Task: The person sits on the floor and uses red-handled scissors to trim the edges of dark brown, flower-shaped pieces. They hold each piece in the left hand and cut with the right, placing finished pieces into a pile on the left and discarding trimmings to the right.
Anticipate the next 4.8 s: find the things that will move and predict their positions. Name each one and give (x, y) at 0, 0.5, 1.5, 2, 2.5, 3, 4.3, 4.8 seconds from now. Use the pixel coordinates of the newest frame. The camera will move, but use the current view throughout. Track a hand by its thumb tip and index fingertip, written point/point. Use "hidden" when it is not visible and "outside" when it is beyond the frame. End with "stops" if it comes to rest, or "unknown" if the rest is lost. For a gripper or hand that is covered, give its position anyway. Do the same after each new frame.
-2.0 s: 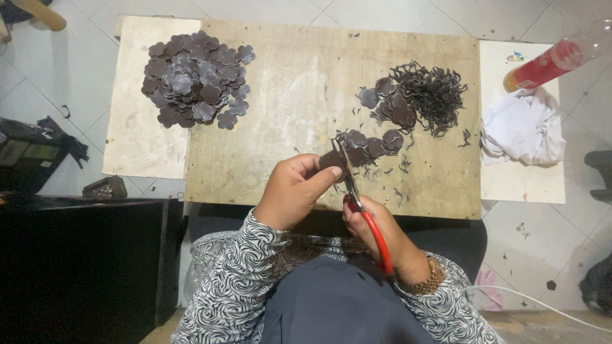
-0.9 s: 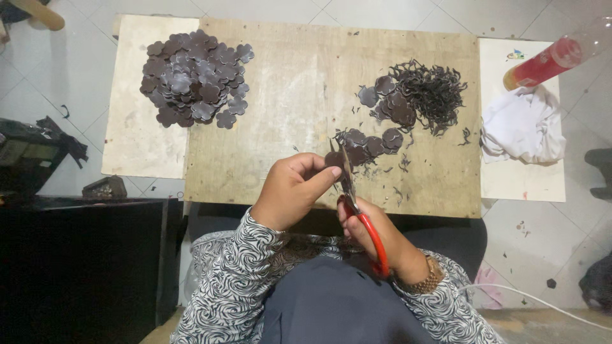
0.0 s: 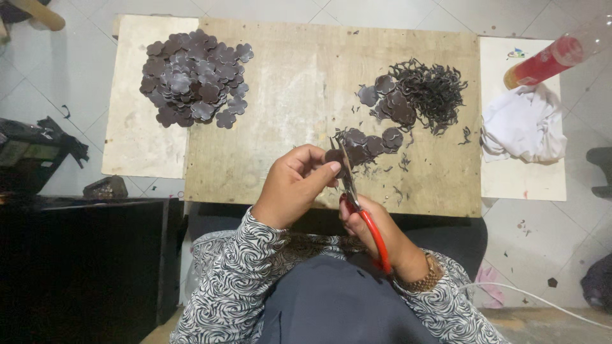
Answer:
dark brown flower-shaped piece: (335, 160) (335, 162) (342, 171) (341, 174) (346, 176) (349, 176) (340, 171) (336, 167)
left hand: (335, 167)/(334, 167) (336, 170)/(336, 165) (339, 172)/(341, 171) (340, 177)/(342, 178) (342, 177)/(343, 177) (344, 178)/(343, 178) (337, 168)/(336, 171) (331, 163)/(333, 166)
right hand: (351, 218)/(345, 222) (352, 216)/(342, 220) (357, 218)/(333, 205) (358, 217)/(336, 214) (360, 215)/(336, 214) (360, 210)/(340, 214) (357, 206)/(350, 219) (354, 204)/(348, 218)

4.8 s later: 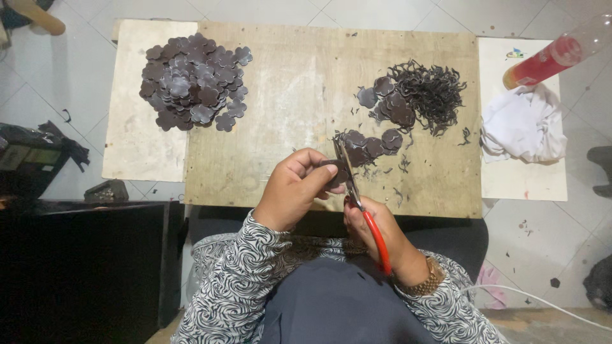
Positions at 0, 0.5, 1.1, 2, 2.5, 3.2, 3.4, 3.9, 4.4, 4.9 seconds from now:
left hand: (330, 168)/(332, 171) (327, 168)/(329, 163) (330, 171)/(333, 173) (327, 172)/(330, 172) (329, 172)/(330, 172) (330, 174)/(329, 175) (330, 175)/(331, 174) (335, 179)/(338, 183) (333, 179)/(336, 183) (333, 180)/(332, 189)
right hand: (352, 209)/(347, 222) (354, 207)/(349, 222) (351, 214)/(341, 219) (347, 219)/(338, 223) (350, 217)/(342, 226) (350, 222)/(344, 227) stops

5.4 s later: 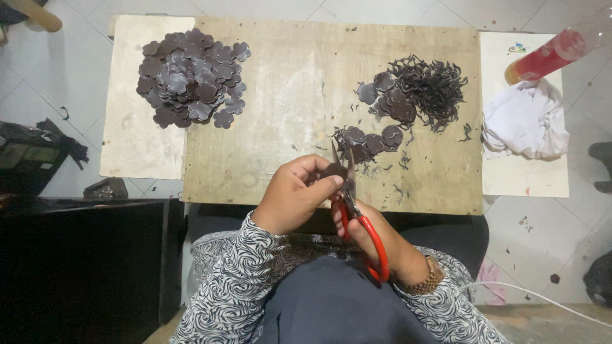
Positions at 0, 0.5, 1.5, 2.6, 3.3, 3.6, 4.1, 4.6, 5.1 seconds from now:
red-handled scissors: (352, 209) (354, 204) (356, 204) (358, 201) (354, 204) (353, 204) (355, 204) (359, 199) (353, 203)
left hand: (337, 178)/(339, 179) (333, 166)/(337, 165) (338, 168)/(343, 166) (338, 168)/(340, 168) (326, 163)/(331, 169) (329, 166)/(332, 172) (328, 166)/(332, 172) (325, 164)/(327, 161) (331, 166)/(332, 162)
right hand: (355, 222)/(331, 211) (354, 216)/(339, 217) (358, 213)/(333, 202) (352, 207)/(346, 217) (349, 213)/(343, 221) (348, 214)/(343, 221) (348, 212)/(346, 222) (354, 207)/(348, 217) (345, 211)/(343, 219)

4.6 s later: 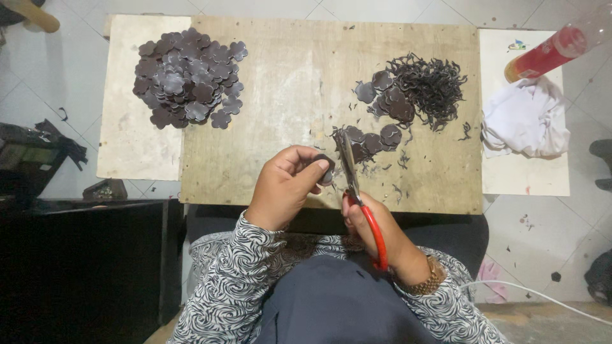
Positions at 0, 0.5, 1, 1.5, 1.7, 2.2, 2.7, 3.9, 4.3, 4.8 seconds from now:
left hand: (322, 164)/(324, 160) (329, 166)/(330, 162) (330, 167)/(330, 164) (327, 166)/(331, 156) (325, 165)/(318, 150) (329, 171)/(325, 161) (333, 173)/(329, 166) (328, 169)/(326, 162) (326, 167)/(324, 162) (328, 174)/(324, 169)
right hand: (352, 207)/(346, 218) (343, 211)/(341, 219) (346, 210)/(341, 221) (350, 206)/(345, 218) (342, 211)/(340, 219) (342, 218)/(336, 220) (343, 217)/(337, 219) (345, 214)/(342, 222) (344, 214)/(341, 223) (345, 220)/(339, 224)

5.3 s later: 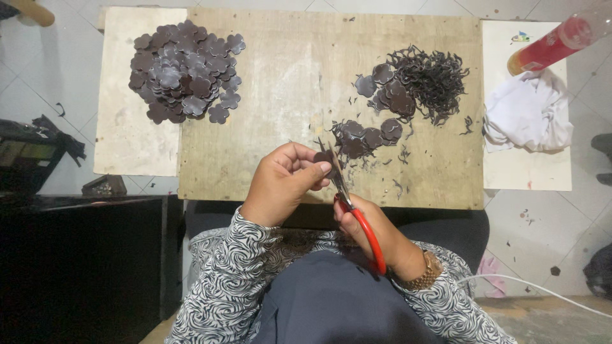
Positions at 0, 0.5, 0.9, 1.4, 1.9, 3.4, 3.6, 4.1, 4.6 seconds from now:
dark brown flower-shaped piece: (324, 161) (332, 169) (332, 168) (333, 168) (336, 173) (344, 168) (343, 162) (349, 169) (346, 172)
left hand: (323, 166)/(322, 162) (331, 172)/(329, 171) (332, 173)/(330, 172) (330, 166)/(331, 162) (335, 171)/(335, 169) (340, 169)/(337, 166) (340, 163)/(337, 158) (345, 169)/(342, 164) (341, 173)/(339, 169)
right hand: (344, 216)/(339, 221) (346, 220)/(328, 208) (349, 213)/(328, 201) (350, 211)/(333, 215) (352, 211)/(331, 211) (346, 208)/(338, 210) (345, 202)/(336, 205) (351, 213)/(328, 199) (348, 213)/(337, 211)

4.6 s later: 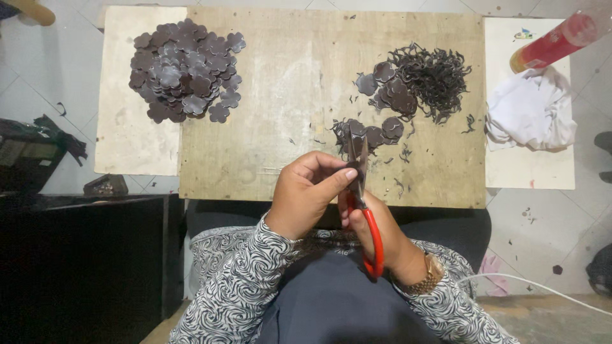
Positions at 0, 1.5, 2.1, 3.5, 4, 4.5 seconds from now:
dark brown flower-shaped piece: (353, 173) (354, 172) (350, 169) (340, 168) stops
left hand: (347, 174)/(346, 170) (350, 175)/(346, 171) (347, 170)/(345, 167) (339, 163)/(338, 163) stops

